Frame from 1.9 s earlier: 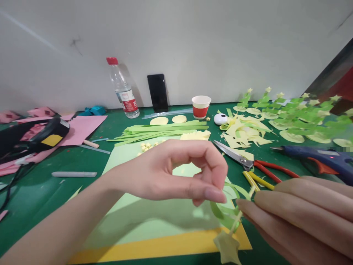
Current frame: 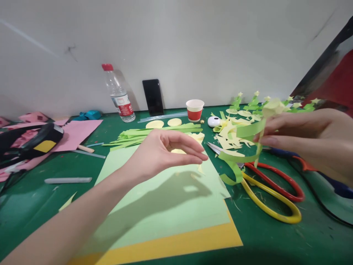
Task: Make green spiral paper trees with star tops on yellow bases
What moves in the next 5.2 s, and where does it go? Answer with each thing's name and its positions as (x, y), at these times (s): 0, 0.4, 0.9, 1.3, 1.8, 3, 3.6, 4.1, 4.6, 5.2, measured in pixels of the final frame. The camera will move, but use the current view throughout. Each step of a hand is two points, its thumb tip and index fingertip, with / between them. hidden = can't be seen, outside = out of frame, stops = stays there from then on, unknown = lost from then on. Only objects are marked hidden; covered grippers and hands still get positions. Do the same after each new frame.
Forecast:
green spiral paper tree with star top: (254, 140) (248, 142) (230, 152) (224, 156) (224, 156) (224, 162) (219, 164) (219, 169) (221, 176) (225, 175)
blue hot glue gun: (303, 162) (303, 162) (303, 162) (303, 162) (303, 162) (303, 162) (303, 162) (323, 150) (292, 161) (277, 166)
left hand: (204, 163)/(205, 155) (205, 160)/(203, 155) (198, 146)/(204, 151) (233, 178)/(230, 188) (229, 172)/(229, 176) (233, 180)/(239, 197) (228, 182)/(230, 195) (227, 185)/(227, 198) (233, 198)/(232, 210) (232, 200)/(231, 209)
right hand: (255, 141)/(255, 145) (248, 141)/(250, 149) (229, 155)/(233, 162) (221, 172)/(229, 179) (221, 166)/(229, 171) (222, 165)/(225, 168) (276, 159)/(274, 150) (323, 159)/(332, 164) (277, 191)/(288, 181) (269, 188)/(284, 187)

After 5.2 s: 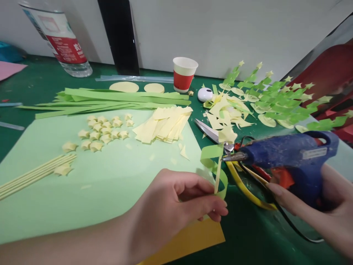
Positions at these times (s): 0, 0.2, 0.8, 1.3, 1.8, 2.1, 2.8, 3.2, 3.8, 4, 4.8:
green spiral paper tree with star top: (218, 166) (219, 165) (218, 165) (217, 164) (215, 163) (211, 162) hidden hidden hidden hidden hidden
blue hot glue gun: (295, 158) (295, 158) (302, 156) (307, 154) (312, 152) (334, 143) (345, 154) stops

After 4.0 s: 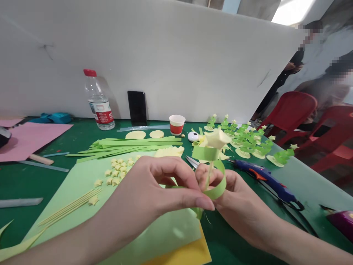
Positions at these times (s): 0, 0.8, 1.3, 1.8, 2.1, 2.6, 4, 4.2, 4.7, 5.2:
green spiral paper tree with star top: (211, 171) (209, 173) (207, 171) (198, 173) (198, 175) (196, 176) (208, 154) (204, 153) (215, 151) (220, 145)
left hand: (211, 202)/(195, 209) (204, 190)/(184, 196) (195, 184)/(174, 191) (204, 182)/(180, 185) (197, 192)/(174, 192) (200, 188)/(174, 189) (205, 182)/(207, 190) (200, 178)/(204, 187) (204, 200)/(198, 189) (186, 159)/(187, 171)
right hand: (198, 195)/(206, 198) (205, 200)/(199, 201) (204, 200)/(198, 206) (195, 201)/(196, 212) (193, 202)/(195, 208) (192, 202)/(192, 207) (202, 172)/(203, 178) (203, 172)/(199, 171) (204, 169)/(204, 171) (212, 163)/(220, 166)

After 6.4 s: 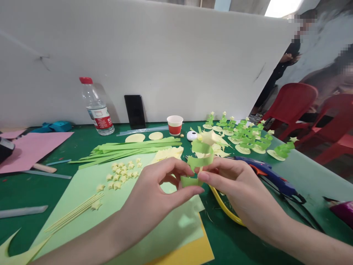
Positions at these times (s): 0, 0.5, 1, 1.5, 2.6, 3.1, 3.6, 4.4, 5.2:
green spiral paper tree with star top: (202, 159) (202, 158) (199, 167) (195, 188) (191, 177) (194, 166) (200, 158) stops
scissors with red and yellow handles: (215, 188) (215, 188) (215, 188) (215, 188) (253, 164) (259, 158) (248, 170) (240, 177) (238, 177)
left hand: (203, 183)/(197, 181) (200, 182)/(205, 188) (200, 193)/(202, 209) (198, 213)/(199, 236) (201, 201)/(198, 217) (206, 186)/(206, 199) (209, 174)/(211, 189) (207, 176)/(208, 190) (208, 177)/(208, 192)
right hand: (195, 180)/(199, 183) (194, 177)/(200, 179) (194, 186)/(199, 187) (225, 187)/(220, 177) (239, 167)/(246, 182) (250, 162)/(252, 190) (245, 188)/(237, 163) (248, 190)/(234, 168) (251, 191)/(235, 169)

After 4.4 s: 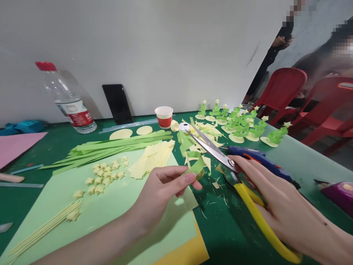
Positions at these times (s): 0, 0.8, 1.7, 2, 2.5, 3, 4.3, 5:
green spiral paper tree with star top: (188, 153) (189, 154) (185, 156) (172, 169) (167, 172) (170, 174) (174, 176) (175, 175)
blue hot glue gun: (259, 159) (259, 159) (259, 159) (259, 159) (251, 158) (253, 154) hidden (224, 175)
scissors with red and yellow handles: (235, 174) (232, 173) (218, 172) (216, 171) (208, 170) stops
left hand: (197, 174)/(199, 191) (198, 175)/(198, 193) (196, 180)/(187, 202) (182, 192)/(173, 213) (178, 195)/(179, 205) (180, 198)/(181, 208) (183, 203)/(183, 219) (181, 205)/(183, 219)

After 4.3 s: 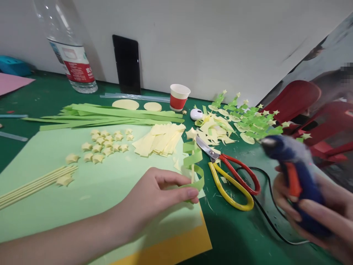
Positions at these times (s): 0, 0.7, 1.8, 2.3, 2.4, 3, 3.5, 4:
green spiral paper tree with star top: (192, 160) (193, 160) (193, 161) (194, 159) (193, 159) (193, 165) (218, 168) (234, 168)
blue hot glue gun: hidden (252, 171) hidden (251, 169) (260, 165) (264, 145) hidden hidden
left hand: (201, 191)/(202, 209) (197, 193)/(201, 209) (197, 198)/(203, 208) (197, 196)/(201, 210) (198, 192)/(200, 210) (202, 194)/(202, 212) (225, 205)/(222, 229) (225, 202)/(210, 203)

